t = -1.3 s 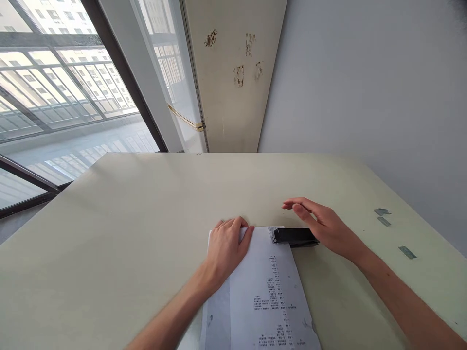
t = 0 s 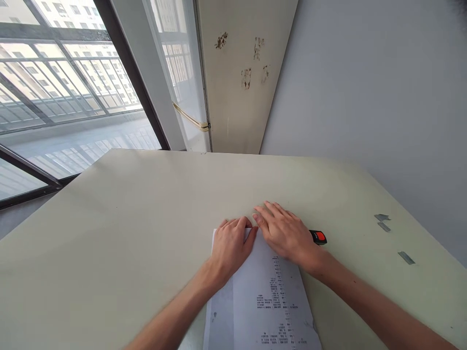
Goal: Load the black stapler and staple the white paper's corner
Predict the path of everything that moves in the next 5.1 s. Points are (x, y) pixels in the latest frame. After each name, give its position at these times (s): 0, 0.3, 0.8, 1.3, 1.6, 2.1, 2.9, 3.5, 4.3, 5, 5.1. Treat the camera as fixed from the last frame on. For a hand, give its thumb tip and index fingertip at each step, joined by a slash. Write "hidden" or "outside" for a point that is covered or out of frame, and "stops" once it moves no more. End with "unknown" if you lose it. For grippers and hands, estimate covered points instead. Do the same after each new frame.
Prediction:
black stapler: (310, 237) (308, 237) (285, 237) (302, 238) (291, 221) (285, 210) stops
white printed paper: (259, 294) (259, 294) (259, 294) (242, 285) (234, 276) (237, 272) (271, 274) (322, 244) (346, 237) (355, 231) (355, 231)
left hand: (254, 227)/(251, 235) (251, 227)/(250, 236) (251, 228)/(251, 232) (242, 220)/(236, 228) (235, 213)/(227, 225) (235, 212)/(227, 225) (233, 212)/(226, 230) (234, 211)/(231, 228) (249, 224)/(238, 238) stops
right hand: (255, 217)/(255, 210) (253, 220)/(255, 207) (267, 208)/(256, 206) (302, 242)/(295, 232) (293, 223)/(291, 218) (302, 215)/(301, 208) (294, 230)/(300, 242) (339, 196)/(338, 205) (332, 204)/(334, 205) (316, 203)/(308, 204) (311, 204)/(298, 205)

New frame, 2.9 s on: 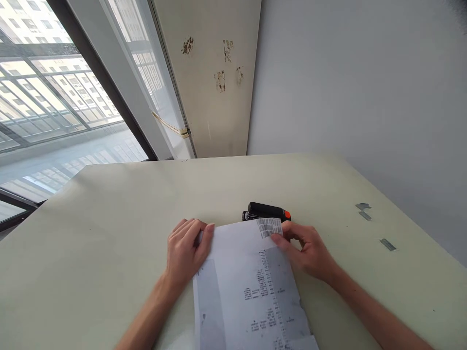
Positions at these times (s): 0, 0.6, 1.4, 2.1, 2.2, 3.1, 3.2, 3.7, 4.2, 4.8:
black stapler: (267, 212) (267, 212) (267, 212) (267, 212) (267, 212) (263, 213) (264, 213) (252, 233) (247, 249) (254, 253)
white printed paper: (250, 289) (307, 245) (331, 234) (334, 228) stops
left hand: (209, 225)/(203, 244) (211, 223)/(210, 241) (230, 234)/(218, 251) (230, 235)/(218, 251) (230, 235)/(219, 251) (202, 214)/(207, 206) (199, 212)/(208, 207) (193, 208)/(212, 207) (212, 220)/(222, 215) (213, 221)/(220, 219)
right hand: (273, 236)/(281, 247) (319, 193)/(320, 202) (315, 201)/(318, 202) (296, 203)/(291, 205) (290, 206)/(281, 207) (282, 210)/(274, 209) (273, 218)/(271, 209) (265, 239)/(264, 240) (259, 243)/(267, 262) (264, 239)/(274, 275)

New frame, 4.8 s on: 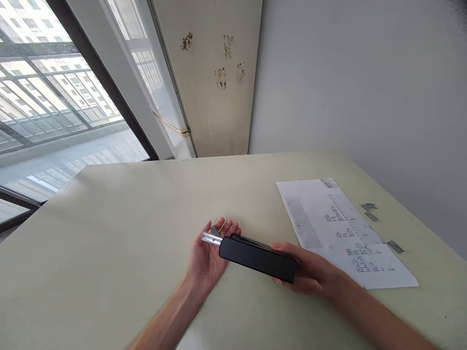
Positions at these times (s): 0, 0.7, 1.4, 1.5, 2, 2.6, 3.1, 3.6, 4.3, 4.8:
black stapler: (257, 259) (258, 231) (257, 227) (257, 227) (257, 227) (257, 227) (259, 230) (256, 231) (256, 229) (228, 214)
silver staple strip: (215, 230) (228, 243) (253, 263) (254, 262) (314, 195) (316, 201) stops
left hand: (214, 223)/(221, 221) (229, 226)/(237, 237) (244, 235)/(268, 241) (243, 234)/(267, 242) (244, 234)/(270, 250) (234, 230)/(233, 249) (225, 228)/(212, 212) (228, 231)/(218, 214) (236, 237)/(228, 220) (221, 220)/(209, 202)
right hand: (267, 243)/(277, 279) (264, 240)/(263, 232) (251, 264)/(248, 259) (252, 266)/(248, 260) (311, 198)/(312, 191) (286, 221)/(281, 216) (270, 247)/(266, 227) (268, 249)/(265, 233) (270, 243)/(266, 231) (273, 242)/(262, 221)

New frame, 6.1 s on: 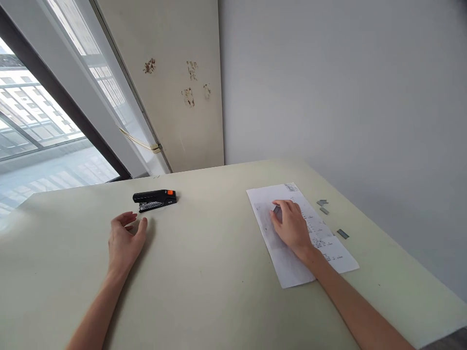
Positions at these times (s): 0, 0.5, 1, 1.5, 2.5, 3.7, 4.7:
black stapler: (155, 199) (155, 199) (155, 199) (155, 199) (155, 199) (157, 201) (253, 244)
white printed paper: (296, 233) (296, 233) (296, 233) (296, 233) (230, 246) (160, 283) (160, 283)
silver staple strip: (277, 209) (317, 214) hidden hidden (325, 227) stops
silver staple strip: (342, 233) (339, 230) (335, 227) (332, 225) (257, 246) (177, 287) (177, 287)
left hand: (147, 218)/(133, 213) (148, 218)/(136, 214) (147, 219)/(139, 216) (148, 220)/(143, 217) (149, 223)/(147, 219) (152, 204)/(149, 193) (254, 247)/(250, 240)
right hand: (273, 211)/(272, 205) (312, 213)/(315, 207) (312, 224)/(311, 218) (325, 227)/(325, 218) (259, 249)/(252, 242) (236, 249)/(233, 251) (260, 213)/(257, 216)

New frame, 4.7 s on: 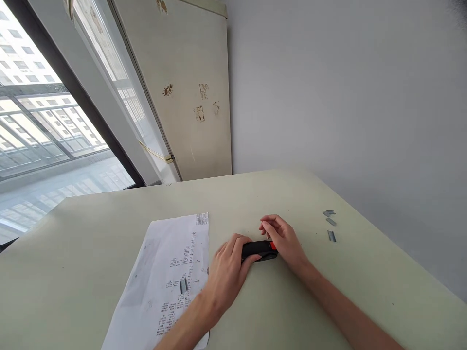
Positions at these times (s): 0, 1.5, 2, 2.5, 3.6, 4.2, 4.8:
silver staple strip: (184, 285) (184, 285) (184, 285) (177, 276) (219, 218) (217, 211) (213, 237)
left hand: (257, 253)/(254, 247) (224, 257)/(227, 257) (181, 274)/(187, 266) (178, 281)/(182, 279) (209, 236)/(211, 233) (216, 211)/(216, 213) (211, 240)/(216, 236)
right hand: (263, 221)/(261, 224) (246, 256)/(244, 246) (249, 254)/(249, 243) stops

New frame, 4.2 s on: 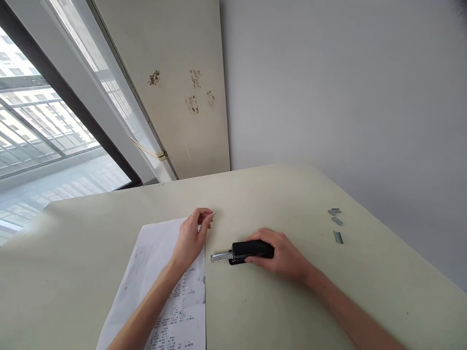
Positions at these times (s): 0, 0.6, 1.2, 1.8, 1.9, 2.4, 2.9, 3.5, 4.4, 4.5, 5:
black stapler: (252, 252) (252, 252) (252, 252) (252, 251) (252, 251) (252, 252) (253, 254) (249, 280) (248, 261) stops
white printed paper: (162, 286) (162, 286) (162, 286) (162, 286) (162, 286) (162, 286) (162, 286) (162, 286) (171, 301) (172, 309) (185, 319)
silver staple strip: (212, 215) (209, 245) (217, 256) (218, 257) (219, 256) (219, 257) (221, 263) hidden hidden hidden hidden
left hand: (212, 215)/(212, 217) (206, 250)/(212, 243) (215, 260)/(221, 256) (219, 260)/(224, 256) (219, 260)/(224, 256) (220, 261)/(226, 257) (215, 268)/(216, 266) (236, 294)/(230, 288) (174, 237)/(167, 228) (178, 240)/(170, 235) (192, 252)/(186, 251)
right hand: (248, 259)/(246, 248) (248, 259)/(247, 248) (248, 259)/(246, 249) (248, 259)/(247, 248) (248, 260)/(247, 248) (249, 259)/(247, 247) (249, 263)/(248, 250) (244, 299)/(243, 278) (243, 272)/(243, 257) stops

